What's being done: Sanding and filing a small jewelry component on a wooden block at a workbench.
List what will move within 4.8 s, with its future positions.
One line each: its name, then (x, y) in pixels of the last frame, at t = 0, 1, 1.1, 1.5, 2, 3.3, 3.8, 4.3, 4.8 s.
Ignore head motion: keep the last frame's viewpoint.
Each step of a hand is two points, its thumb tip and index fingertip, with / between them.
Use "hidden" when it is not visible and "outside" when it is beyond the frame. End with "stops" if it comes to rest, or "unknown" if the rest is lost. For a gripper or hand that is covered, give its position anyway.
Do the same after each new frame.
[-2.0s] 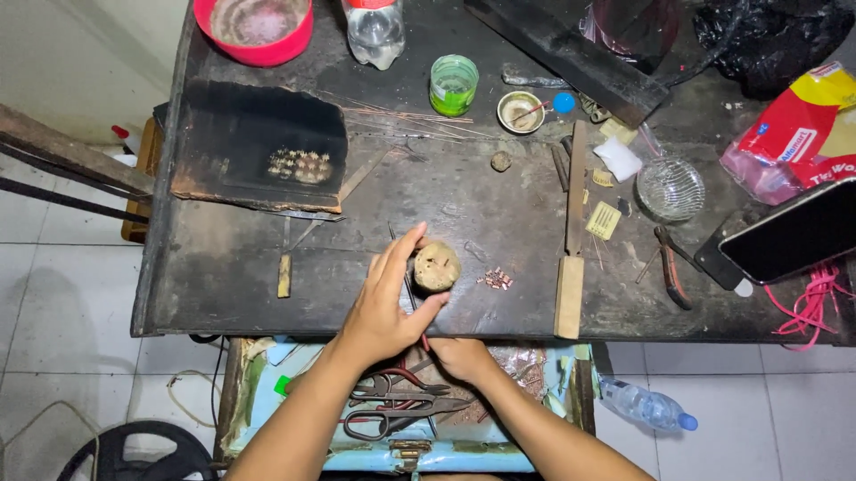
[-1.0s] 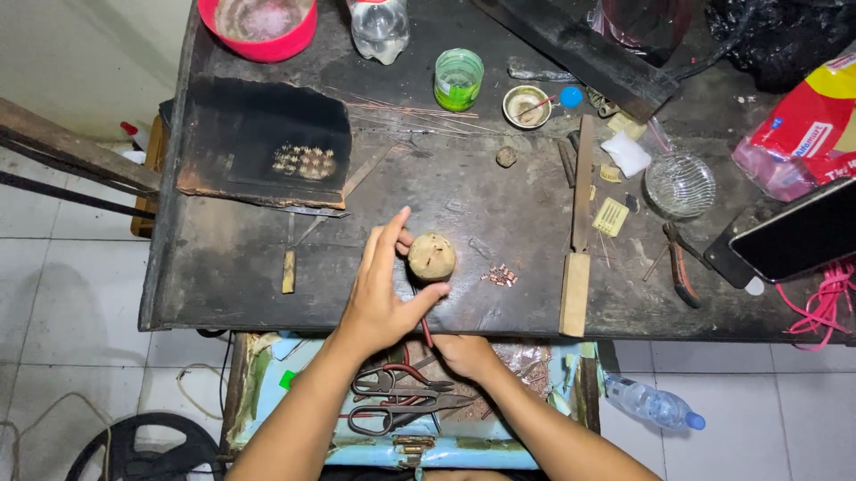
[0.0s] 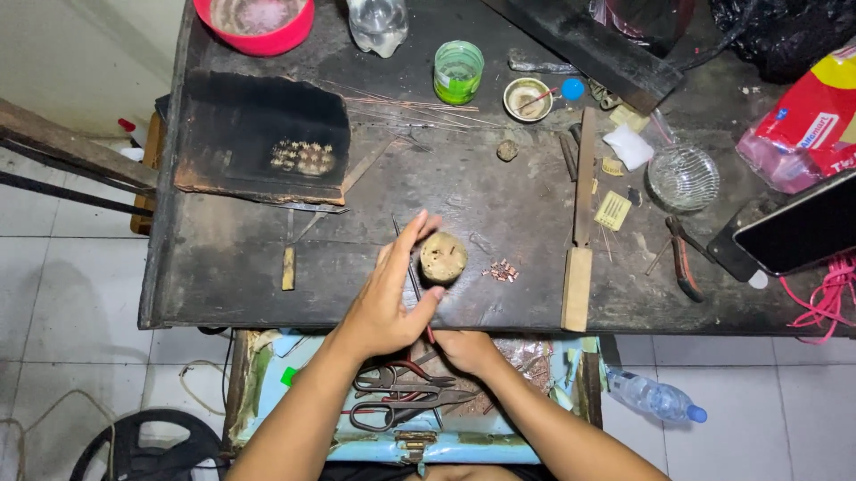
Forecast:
left hand: (443, 292)/(422, 214) (455, 293)/(422, 214) (449, 292)/(424, 214) (446, 289)/(426, 214) (443, 285)/(429, 216) (443, 290)/(438, 223) (447, 287)/(436, 223) (444, 282)/(425, 225) (450, 291)/(436, 233)

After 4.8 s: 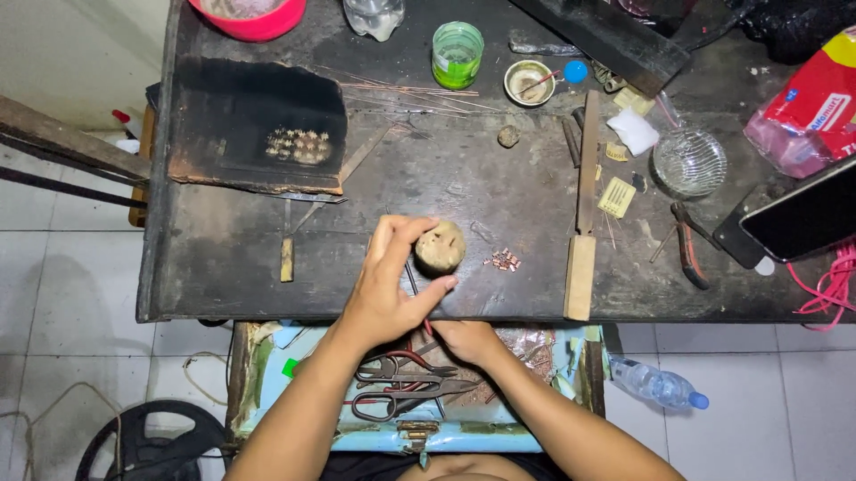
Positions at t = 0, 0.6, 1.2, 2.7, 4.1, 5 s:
right hand: (422, 310)/(427, 328) (422, 310)/(425, 326) (430, 311)/(420, 316) (424, 315)/(428, 329) (421, 312)/(421, 323) (423, 312)/(418, 313)

